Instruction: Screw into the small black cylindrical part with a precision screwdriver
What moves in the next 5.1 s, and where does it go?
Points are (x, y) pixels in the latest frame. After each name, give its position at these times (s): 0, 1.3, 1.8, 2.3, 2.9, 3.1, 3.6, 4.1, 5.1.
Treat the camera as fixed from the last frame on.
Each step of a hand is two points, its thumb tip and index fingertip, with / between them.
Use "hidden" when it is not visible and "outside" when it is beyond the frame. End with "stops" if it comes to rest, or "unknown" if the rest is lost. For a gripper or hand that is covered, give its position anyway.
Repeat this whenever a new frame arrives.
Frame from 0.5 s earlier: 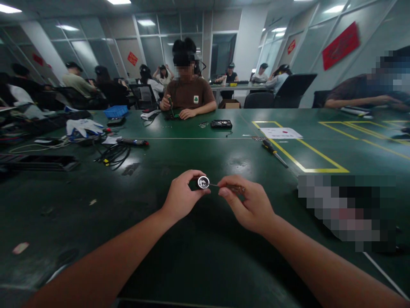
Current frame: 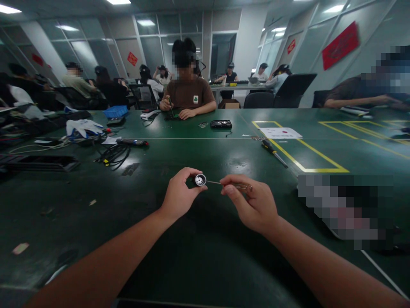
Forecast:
small black cylindrical part with silver rim: (199, 181) (202, 182) (201, 183) (200, 181) (202, 182) (203, 182) (204, 186) (201, 182) (205, 190)
left hand: (204, 185)/(201, 175) (205, 189)/(208, 175) (207, 189)/(204, 177) (205, 188)/(203, 176) (205, 189)/(208, 174) (205, 188)/(209, 174) (206, 191)/(209, 179) (203, 187)/(205, 176) (207, 192)/(213, 182)
right hand: (224, 186)/(218, 184) (222, 182)/(217, 181) (223, 181)/(218, 181) (222, 181)/(217, 182) (221, 185)/(216, 184) (223, 181)/(218, 182) (225, 176)/(220, 179) (220, 187)/(215, 187) (229, 166)/(228, 174)

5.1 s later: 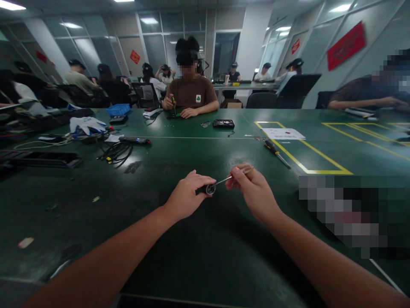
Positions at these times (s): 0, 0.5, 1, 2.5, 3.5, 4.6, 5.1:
small black cylindrical part with silver rim: (208, 189) (206, 178) (207, 180) (204, 176) (205, 178) (203, 178) (202, 176)
left hand: (209, 191)/(216, 182) (206, 184)/(212, 169) (207, 186)/(214, 172) (202, 180)/(208, 170) (204, 182)/(211, 172) (202, 181)/(208, 171) (201, 180)/(207, 169)
right hand: (233, 166)/(231, 174) (232, 172)/(230, 175) (230, 176)/(228, 178) (226, 171)/(224, 171) (225, 172)/(233, 167) (234, 163)/(229, 170) (226, 178)/(222, 174)

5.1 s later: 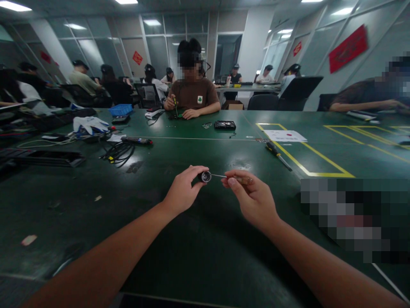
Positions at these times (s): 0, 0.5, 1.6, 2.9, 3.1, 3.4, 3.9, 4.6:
right hand: (229, 180)/(225, 176) (224, 185)/(218, 180) (228, 177)/(224, 175) (223, 184)/(218, 182) (229, 175)/(225, 175) (225, 179)/(222, 177) (226, 179)/(222, 178) (228, 175)/(226, 176)

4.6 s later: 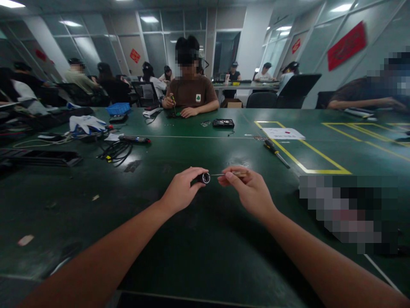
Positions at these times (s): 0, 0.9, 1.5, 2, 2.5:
gold-handled precision screwdriver: (229, 175) (229, 181) (228, 176) (227, 177) (223, 181)
right hand: (225, 173)/(223, 173) (222, 182)/(217, 182) (225, 171)/(223, 173) (221, 177)/(219, 177) (219, 182)/(215, 182)

